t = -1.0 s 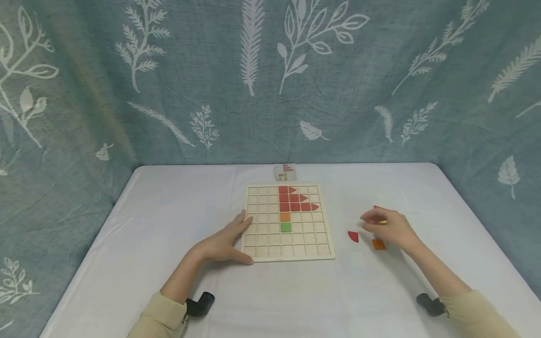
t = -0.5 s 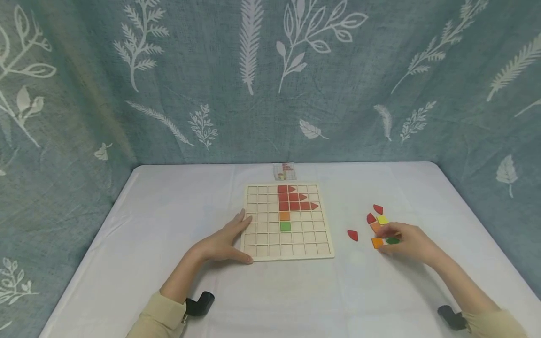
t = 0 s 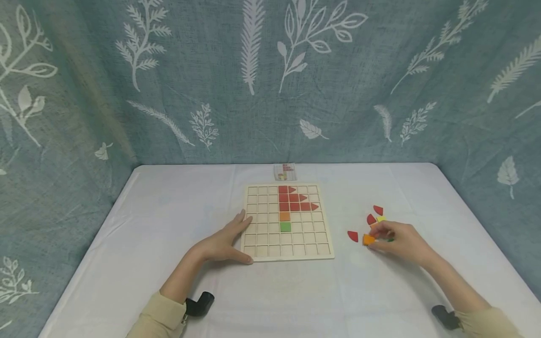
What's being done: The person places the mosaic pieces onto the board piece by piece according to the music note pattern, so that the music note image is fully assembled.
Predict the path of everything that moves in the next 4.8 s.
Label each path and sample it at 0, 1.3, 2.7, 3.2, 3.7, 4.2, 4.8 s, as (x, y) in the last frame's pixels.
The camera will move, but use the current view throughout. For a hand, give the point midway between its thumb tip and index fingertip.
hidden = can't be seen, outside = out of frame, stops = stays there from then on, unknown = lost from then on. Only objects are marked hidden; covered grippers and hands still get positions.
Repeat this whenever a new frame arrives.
orange square tile: (369, 240) (285, 239) stops
red quarter-circle tile: (353, 236) (353, 236) (353, 236) (352, 234) (346, 234) (346, 233) (336, 232)
right hand: (356, 237) (276, 239) (341, 235) (338, 233) (333, 233) (334, 232) (323, 232)

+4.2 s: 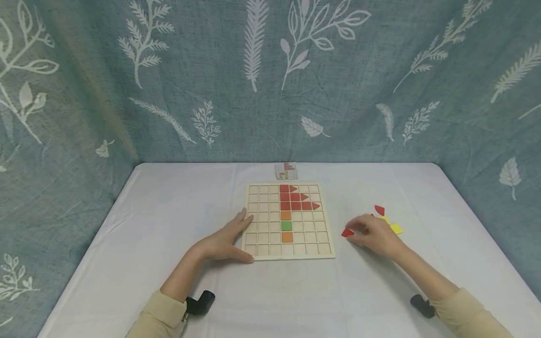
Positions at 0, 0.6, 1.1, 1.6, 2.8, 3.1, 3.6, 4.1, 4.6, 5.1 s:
red quarter-circle tile: (347, 233) (337, 231) (299, 246) (288, 249) stops
yellow square tile: (385, 220) (385, 220) (385, 220) (385, 220) (385, 220) (385, 220) (385, 220) (384, 221) (384, 222) (370, 218)
right hand: (335, 231) (324, 231) (286, 244) (277, 247) (286, 238) (303, 231) (343, 224) (371, 222) (370, 220) (358, 218)

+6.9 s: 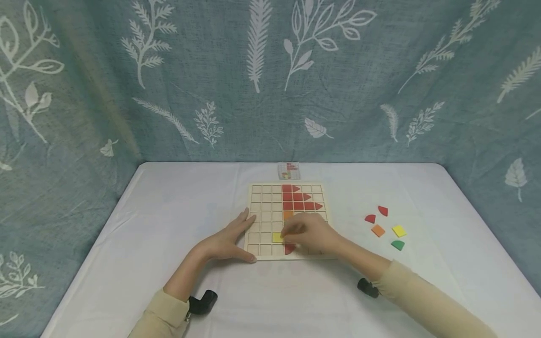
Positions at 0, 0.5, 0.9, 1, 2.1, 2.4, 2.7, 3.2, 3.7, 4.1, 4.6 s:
yellow square tile: (399, 231) (399, 231) (399, 231) (399, 231) (359, 226) (328, 230) (298, 241) (277, 249) stops
right hand: (273, 236) (319, 226) (364, 225) (376, 227) (347, 224) (317, 229) (290, 240) (271, 251) (278, 245) (321, 231) (363, 229)

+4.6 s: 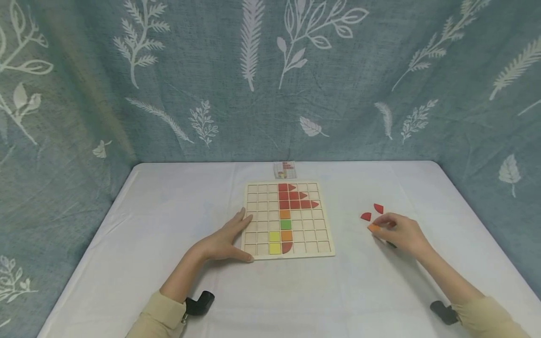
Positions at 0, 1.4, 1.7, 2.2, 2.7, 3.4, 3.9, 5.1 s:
orange square tile: (374, 228) (302, 227) (283, 233) (264, 237) stops
green quarter-circle tile: (391, 244) (391, 244) (391, 244) (391, 244) (391, 244) (391, 244) (390, 242) (330, 229)
right hand: (359, 226) (291, 226) (272, 231) (254, 237) (268, 232) (362, 227) (376, 240) (320, 229)

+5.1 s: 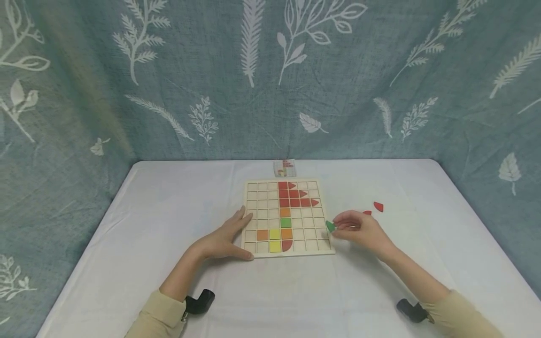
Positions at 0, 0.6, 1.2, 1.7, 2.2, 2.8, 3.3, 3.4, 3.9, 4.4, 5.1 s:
green quarter-circle tile: (330, 226) (269, 245) (262, 246) stops
red quarter-circle tile: (368, 212) (368, 212) (368, 212) (368, 212) (367, 213) (366, 214) (354, 212) (347, 211) (296, 215) (274, 220) (273, 223)
right hand: (320, 226) (262, 245) (255, 248) (275, 231) (329, 216) (353, 213) (341, 212) (333, 212) (284, 217) (262, 222) (261, 222)

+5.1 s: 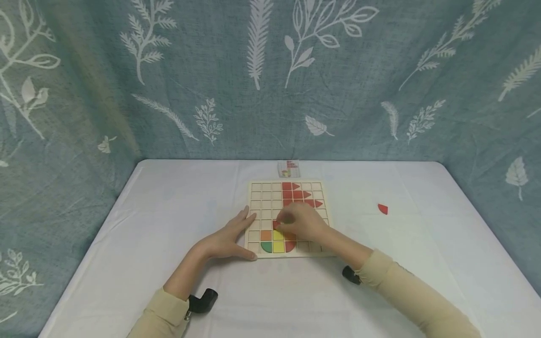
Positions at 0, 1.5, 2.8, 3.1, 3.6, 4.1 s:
red quarter-circle tile: (383, 208) (383, 207) (358, 211) (330, 212) (280, 225) hidden
right hand: (265, 223) (364, 206) (347, 211) (320, 213) (271, 223) unknown

